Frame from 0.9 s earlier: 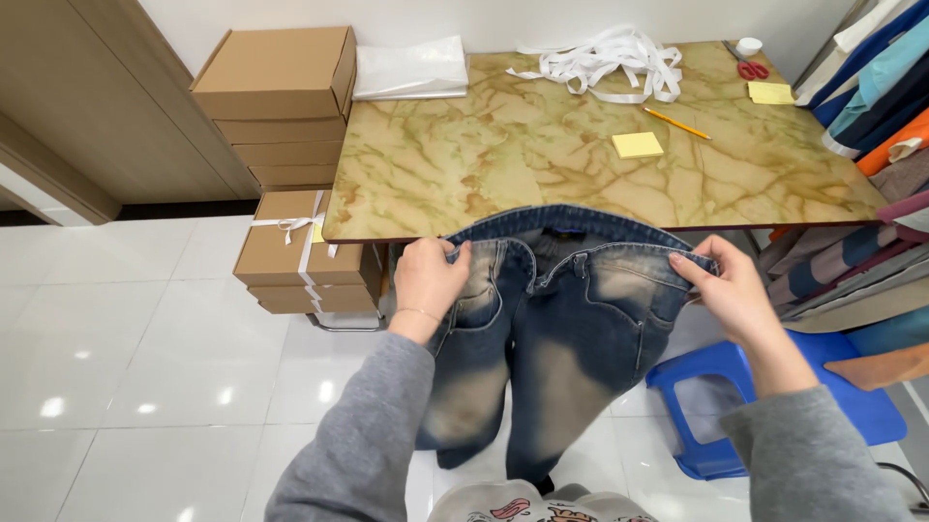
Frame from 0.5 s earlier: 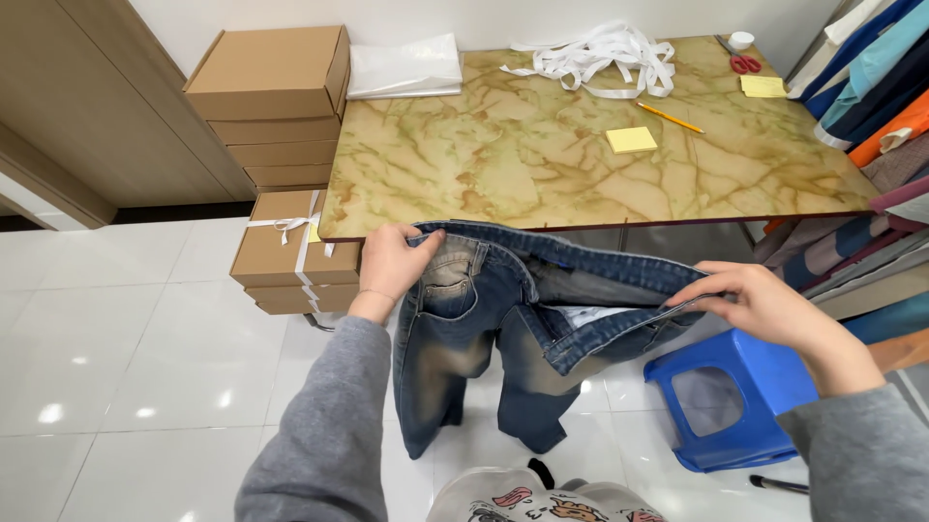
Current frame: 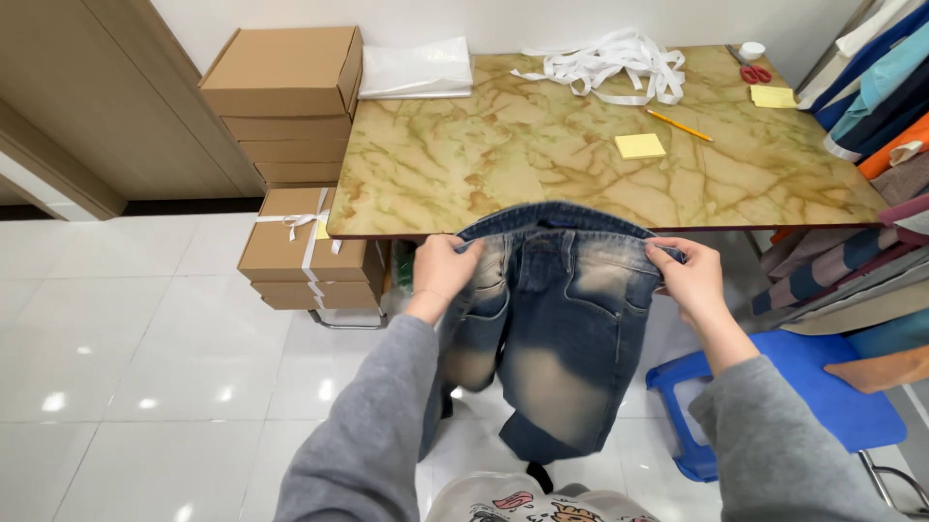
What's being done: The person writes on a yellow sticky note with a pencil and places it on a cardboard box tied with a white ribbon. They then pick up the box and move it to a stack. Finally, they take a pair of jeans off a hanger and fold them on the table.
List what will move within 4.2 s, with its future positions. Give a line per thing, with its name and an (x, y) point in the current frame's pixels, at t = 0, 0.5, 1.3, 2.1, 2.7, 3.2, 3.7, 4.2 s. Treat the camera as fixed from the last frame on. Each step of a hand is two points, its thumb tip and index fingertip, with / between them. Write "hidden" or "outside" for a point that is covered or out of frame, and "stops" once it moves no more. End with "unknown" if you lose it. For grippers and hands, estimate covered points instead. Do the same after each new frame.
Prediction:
faded blue jeans: (544, 322) (549, 312) (565, 336) (558, 244) (578, 172) (563, 187) (587, 177) (589, 194)
left hand: (483, 245)/(473, 256) (574, 274)/(562, 263) (586, 302)/(588, 245) (651, 171)/(607, 91) (344, 108)/(329, 93) (377, 139)/(352, 161) (525, 142)/(525, 140) (554, 167)/(545, 165)
right hand: (649, 247)/(650, 241) (590, 246)/(600, 237) (612, 283)/(666, 229) (602, 381)/(619, 400) (782, 129)/(794, 127) (613, 165)/(614, 161) (725, 168)/(729, 161) (792, 176)/(799, 189)

